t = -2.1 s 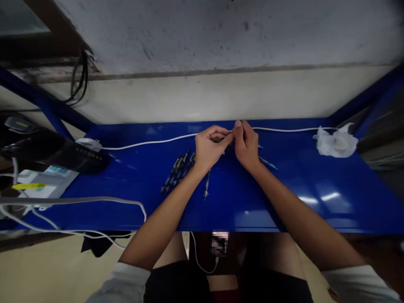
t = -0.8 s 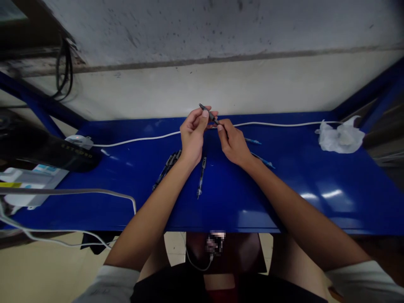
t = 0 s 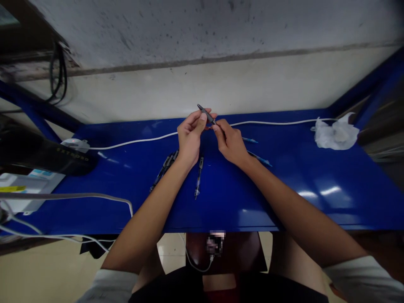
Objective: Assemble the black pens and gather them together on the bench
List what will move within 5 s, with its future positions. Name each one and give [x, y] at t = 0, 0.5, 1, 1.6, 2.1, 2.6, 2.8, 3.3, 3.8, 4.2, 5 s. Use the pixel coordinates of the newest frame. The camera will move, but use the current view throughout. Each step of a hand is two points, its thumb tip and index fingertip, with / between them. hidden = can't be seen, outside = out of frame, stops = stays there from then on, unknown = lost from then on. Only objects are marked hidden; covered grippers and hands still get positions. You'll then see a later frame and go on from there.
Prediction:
black gel pen: [209, 117] [206, 118] [208, 117] [209, 120] [209, 121] [209, 121] [208, 119] [207, 118] [203, 118] [191, 112] [188, 111]
left hand: [208, 115]/[211, 112] [210, 114]/[207, 115] [215, 118]/[212, 112] [217, 117]/[208, 121] [218, 117]/[209, 123] [218, 117]/[209, 123] [216, 116]/[208, 122] [216, 116]/[207, 124] [209, 113]/[203, 120] [194, 107]/[195, 116] [199, 111]/[192, 109]

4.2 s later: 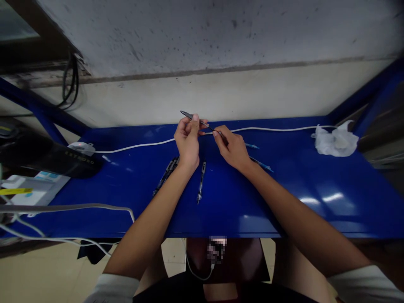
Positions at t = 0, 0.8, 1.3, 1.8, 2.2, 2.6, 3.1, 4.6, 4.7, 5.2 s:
black gel pen: [194, 119] [192, 118] [196, 119] [212, 126] [213, 128] [215, 127] [213, 124] [196, 175] stops
left hand: [198, 114]/[198, 122] [203, 118]/[195, 116] [206, 118]/[199, 117] [223, 127]/[218, 125] [225, 130]/[220, 130] [227, 129]/[221, 131] [223, 124]/[218, 131] [214, 131]/[211, 132] stops
right hand: [213, 134]/[213, 136] [214, 133]/[217, 137] [213, 134]/[216, 138] [215, 134]/[222, 135] [216, 135]/[223, 137] [214, 135]/[221, 133] [216, 133]/[220, 137] [214, 137]/[212, 140] stops

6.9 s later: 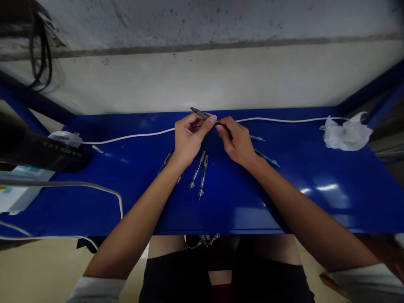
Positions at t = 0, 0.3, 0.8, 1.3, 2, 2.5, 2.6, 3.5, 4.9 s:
black gel pen: [205, 116] [206, 117] [207, 116] [208, 116] [242, 133] [243, 135] [243, 132] [211, 130] [218, 139]
left hand: [218, 117]/[215, 119] [217, 116]/[215, 123] [215, 115]/[218, 118] [216, 114]/[218, 117] [175, 91]/[196, 107] [186, 95]/[201, 113] [202, 104]/[208, 118] [197, 100]/[202, 117] [205, 106]/[208, 120]
right hand: [217, 128]/[216, 131] [217, 129]/[215, 134] [219, 119]/[216, 135] [221, 117]/[228, 127] [252, 101]/[253, 123] [257, 102]/[256, 124] [259, 98]/[255, 123] [215, 127]/[217, 130] [210, 138]/[219, 143]

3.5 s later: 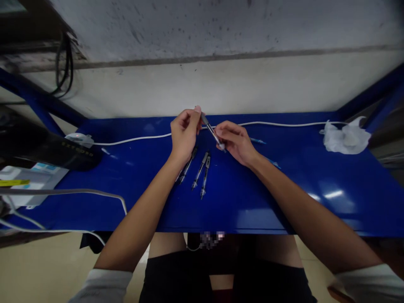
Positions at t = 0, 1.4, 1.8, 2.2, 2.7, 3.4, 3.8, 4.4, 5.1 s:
black gel pen: [200, 170] [200, 170] [200, 170] [200, 170] [200, 170] [200, 170] [200, 170] [191, 175] [188, 174]
black gel pen: [213, 132] [219, 141] [219, 139] [224, 133] [226, 131] [235, 147] [231, 154] [231, 159] [231, 158]
black gel pen: [205, 177] [205, 177] [205, 177] [205, 177] [205, 177] [205, 177] [205, 177] [213, 180] [194, 181]
bunch of black pens: [185, 170] [185, 170] [185, 170] [185, 170] [185, 170] [185, 170] [180, 173] [176, 174] [173, 174]
left hand: [200, 105]/[204, 120] [207, 111]/[210, 124] [207, 112]/[211, 125] [209, 113]/[211, 125] [212, 120]/[212, 127] [222, 147]/[221, 135] [218, 158]/[218, 140] [212, 165]/[212, 148] [203, 160]/[213, 154]
right hand: [216, 130]/[218, 133] [212, 140]/[221, 145] [213, 139]/[221, 143] [218, 132]/[225, 138] [220, 126]/[225, 137] [235, 151]/[233, 148] [230, 157]/[228, 154] [228, 160]/[226, 159] [229, 159]/[226, 158]

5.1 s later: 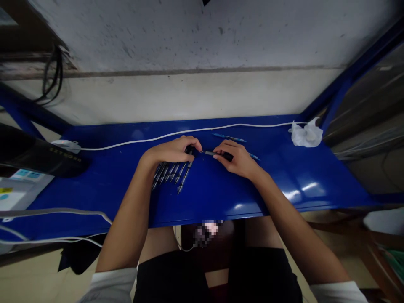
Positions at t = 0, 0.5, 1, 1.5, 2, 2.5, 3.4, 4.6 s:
black gel pen: [217, 155] [216, 162] [213, 167] [218, 146] [209, 163] [193, 168] [194, 174] [192, 169]
bunch of black pens: [165, 173] [173, 169] [173, 169] [173, 169] [173, 169] [180, 167] [179, 174] [176, 169]
left hand: [193, 158]/[202, 153] [190, 133]/[195, 133] [193, 136]/[198, 136] [194, 135]/[199, 135] [191, 133]/[196, 133] [182, 163]/[186, 152] [173, 196]/[170, 178] [175, 192]/[175, 174]
right hand: [216, 155]/[213, 155] [213, 163]/[209, 163] [211, 168]/[207, 169] [216, 146]/[215, 145] [212, 155]/[208, 151] [189, 177]/[191, 166] [188, 193]/[192, 181] [238, 150]/[241, 149]

